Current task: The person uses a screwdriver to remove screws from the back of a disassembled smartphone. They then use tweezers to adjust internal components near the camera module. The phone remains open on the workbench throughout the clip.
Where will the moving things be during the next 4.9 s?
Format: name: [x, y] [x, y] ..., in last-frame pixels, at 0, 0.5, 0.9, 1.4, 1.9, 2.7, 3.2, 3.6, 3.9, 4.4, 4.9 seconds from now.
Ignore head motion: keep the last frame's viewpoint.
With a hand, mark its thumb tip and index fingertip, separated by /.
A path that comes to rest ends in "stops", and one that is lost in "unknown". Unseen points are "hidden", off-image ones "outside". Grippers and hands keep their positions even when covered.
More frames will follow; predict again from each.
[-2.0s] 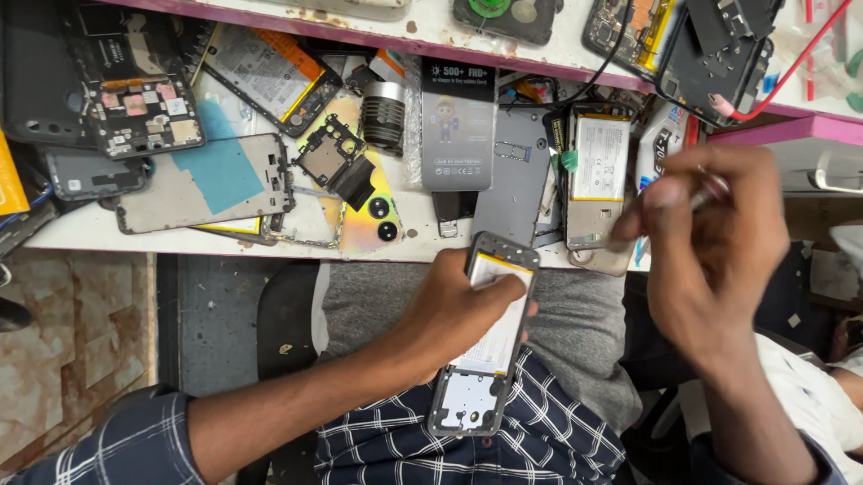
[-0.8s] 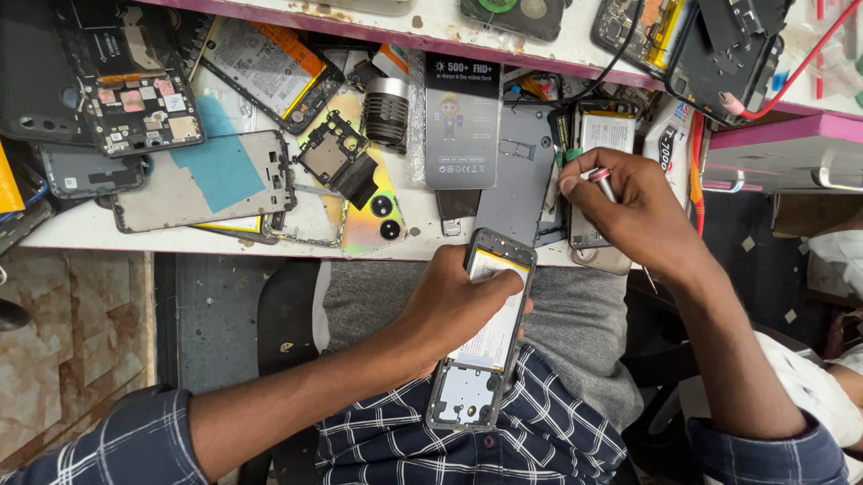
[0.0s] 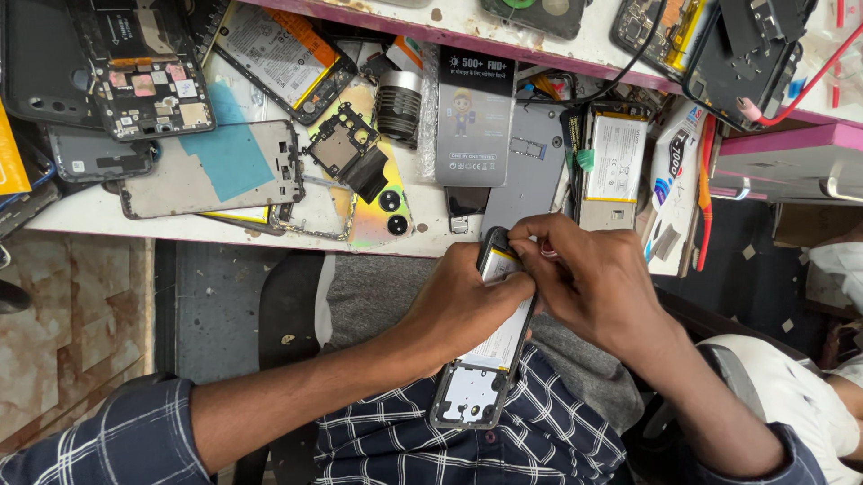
opened smartphone with white battery: [485, 331] [491, 327] [498, 342] [506, 338] [510, 339] [506, 344] [502, 341] [501, 349] stops
silver screwdriver with red cap: [560, 264] [613, 262] [607, 262] [667, 262] [694, 284] [660, 301] [649, 295] [652, 278] [654, 261] [646, 260] [711, 212]
left hand: [529, 282]/[536, 294] [538, 300]/[524, 309] [546, 304]/[552, 314] [545, 257]/[557, 306] [545, 263]/[567, 305] [547, 289]/[555, 308] [553, 305]/[555, 315] [543, 312]/[553, 316] [546, 319]/[559, 311] [542, 314]/[556, 308] [544, 312]/[550, 310]
right hand: [525, 250]/[525, 233] [544, 258]/[541, 247] [545, 258]/[533, 248] [721, 183]/[693, 186] [675, 265]/[763, 259] [584, 325]/[692, 265] [613, 307]/[641, 266] [570, 322]/[630, 255] [590, 282]/[662, 238] [616, 269]/[668, 239] [731, 150]/[722, 141]

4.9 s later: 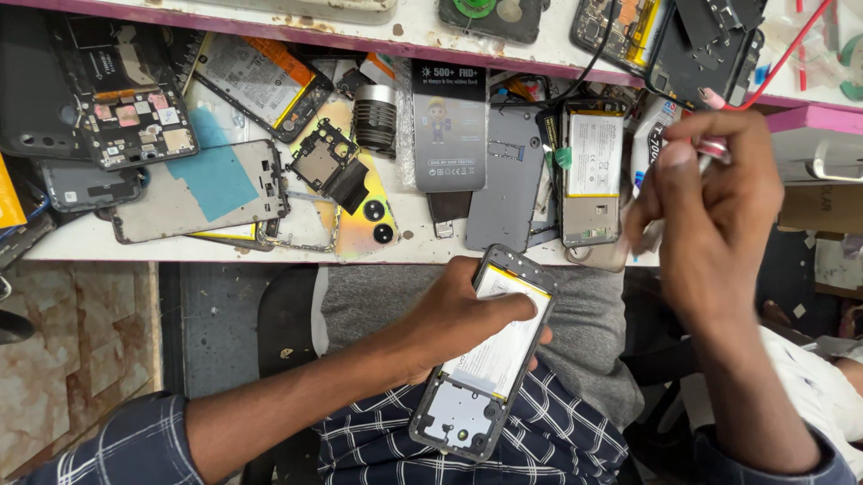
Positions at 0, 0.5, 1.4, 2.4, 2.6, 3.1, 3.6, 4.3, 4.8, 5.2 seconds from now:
opened smartphone with white battery: [483, 353] [484, 354] [478, 351] [468, 338] [469, 339] [481, 338] [484, 338] [482, 337] stops
silver screwdriver with red cap: [670, 202] [539, 208] [572, 229] [567, 259] [567, 257] [634, 216] [617, 262] [606, 283] [598, 261] [586, 259]
left hand: [526, 310]/[534, 308] [527, 313]/[534, 315] [520, 312]/[528, 315] [511, 305]/[500, 313] [512, 302]/[502, 313] [516, 291]/[531, 293] [516, 270]/[537, 299] [518, 307]/[533, 303] [523, 302]/[513, 303] [510, 298]/[522, 295]
right hand: [681, 142]/[675, 134] [523, 213]/[523, 196] [528, 225]/[525, 225] [512, 268]/[518, 258] [511, 266]/[517, 262] [666, 189]/[667, 160] [609, 258]/[668, 243] [553, 296]/[575, 257] [558, 264]/[604, 243] [547, 258]/[613, 242]

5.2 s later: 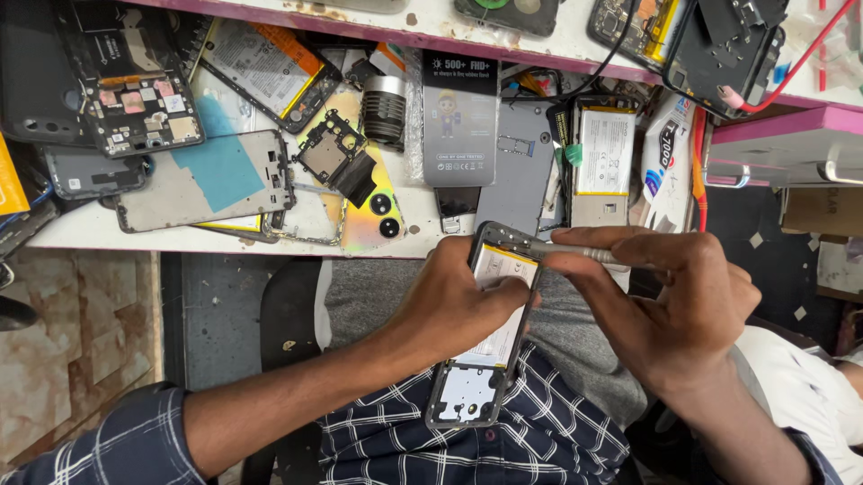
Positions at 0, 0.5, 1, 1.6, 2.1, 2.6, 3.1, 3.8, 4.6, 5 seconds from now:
opened smartphone with white battery: [485, 326] [488, 342] [482, 335] [481, 336] [482, 334] [473, 335] [481, 347] [480, 358] [486, 359] [485, 348]
silver screwdriver with red cap: [600, 255] [657, 210] hidden hidden [585, 239] [578, 244] [571, 249] [556, 253] [572, 259] [590, 270]
left hand: [518, 293]/[530, 290] [526, 308]/[538, 299] [518, 299]/[526, 294] [517, 299]/[527, 297] [519, 296]/[527, 304] [522, 308]/[523, 300] [529, 325]/[531, 330] [525, 325]/[531, 319] [515, 258]/[534, 309] [528, 280]/[525, 294]
right hand: [560, 253]/[630, 237] [644, 196]/[682, 178] [547, 210]/[566, 212] [548, 203]/[565, 209] [543, 236]/[543, 239] [507, 268]/[514, 255] [514, 256]/[516, 252] [502, 251]/[504, 258] [516, 246]/[515, 257] [539, 230]/[525, 250]

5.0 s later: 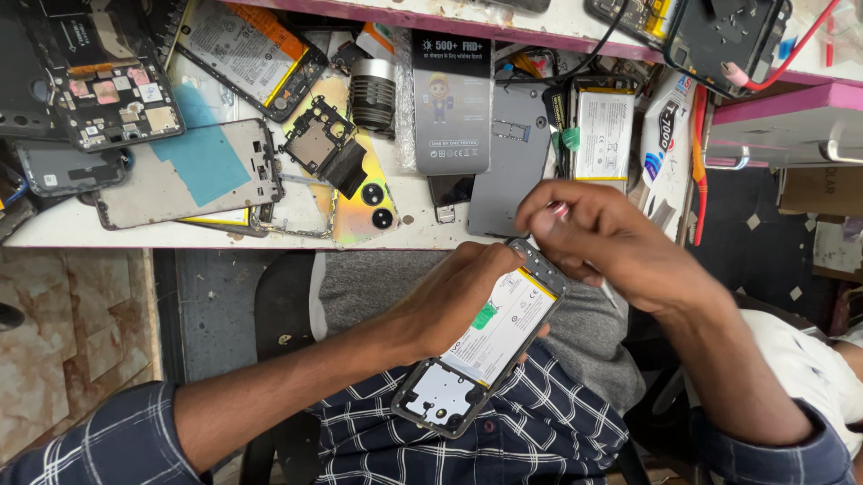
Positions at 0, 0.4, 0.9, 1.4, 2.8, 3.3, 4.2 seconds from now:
opened smartphone with white battery: [483, 339] [490, 337] [489, 335] [480, 326] [472, 323] [471, 323] [474, 334]
silver screwdriver with red cap: [589, 259] [704, 255] [650, 282] [612, 277] [596, 246] [595, 242] [600, 239]
left hand: [526, 269]/[524, 284] [520, 256]/[533, 308] [516, 258]/[540, 302] [523, 286]/[538, 282] [506, 280]/[525, 260] [509, 279]/[526, 270] [512, 291]/[524, 274]
right hand: [537, 218]/[523, 239] [690, 236]/[754, 215] [623, 282]/[710, 278] [560, 297]/[622, 259] [555, 244]/[623, 240] [562, 240]/[626, 235] [550, 238]/[610, 227]

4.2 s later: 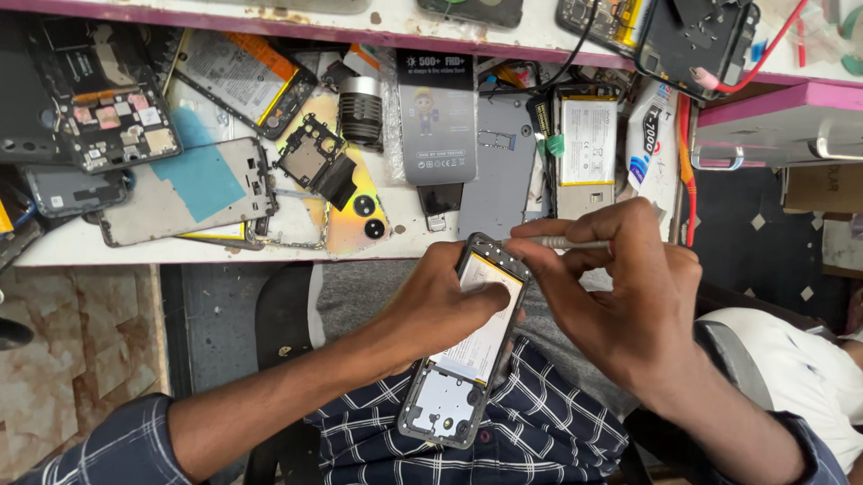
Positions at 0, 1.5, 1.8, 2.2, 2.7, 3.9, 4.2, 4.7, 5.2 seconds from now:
opened smartphone with white battery: [465, 341] [532, 367] [534, 365] [530, 364] [525, 365] [498, 378] [500, 351] [490, 298] [475, 318]
silver screwdriver with red cap: [573, 242] [619, 275] [766, 267] [715, 313] [689, 321] [605, 299] [640, 345] [656, 245] [669, 168]
left hand: [499, 297]/[512, 280] [597, 342]/[587, 334] [579, 313]/[586, 283] [574, 309]/[580, 282] [572, 309]/[569, 283] [558, 355]/[532, 359] [487, 216]/[536, 288] [381, 203]/[541, 238] [417, 231]/[520, 274]
right hand: [527, 244]/[580, 230] [626, 296]/[599, 265] [810, 247]/[838, 234] [721, 305]/[803, 302] [658, 308]/[761, 316] [573, 315]/[576, 300] [594, 306]/[578, 311] [495, 396]/[491, 389] [655, 180]/[687, 148]

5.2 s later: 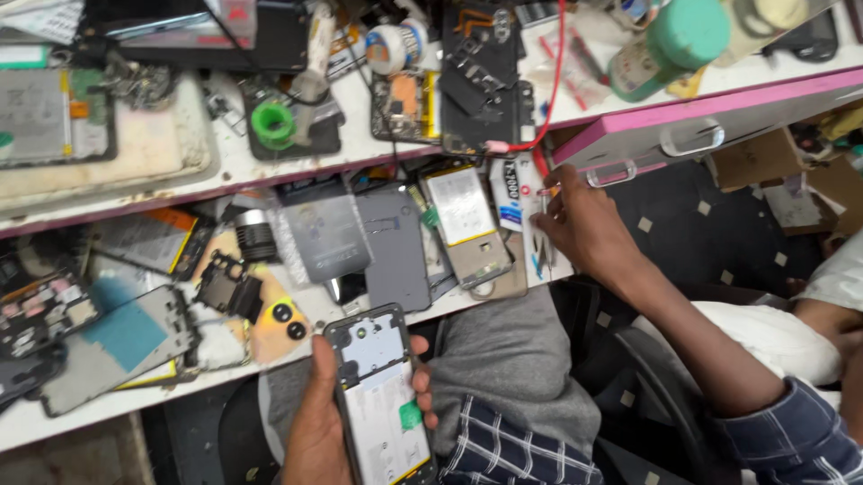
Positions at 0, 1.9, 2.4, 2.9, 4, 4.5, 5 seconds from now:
opened smartphone with white battery: [380, 401] hidden [363, 356] [415, 425] [411, 455] [412, 457] [396, 459]
silver screwdriver with red cap: [550, 202] [552, 225] stops
dark metal tweezers: hidden hidden hidden hidden [504, 334] [506, 340] [490, 353]
right hand: [535, 219]/[551, 185] [822, 65]/[813, 83] [824, 49]/[822, 59] [662, 151]/[656, 143] [526, 354]/[484, 325] [531, 352]/[485, 327] [501, 358]/[493, 329]

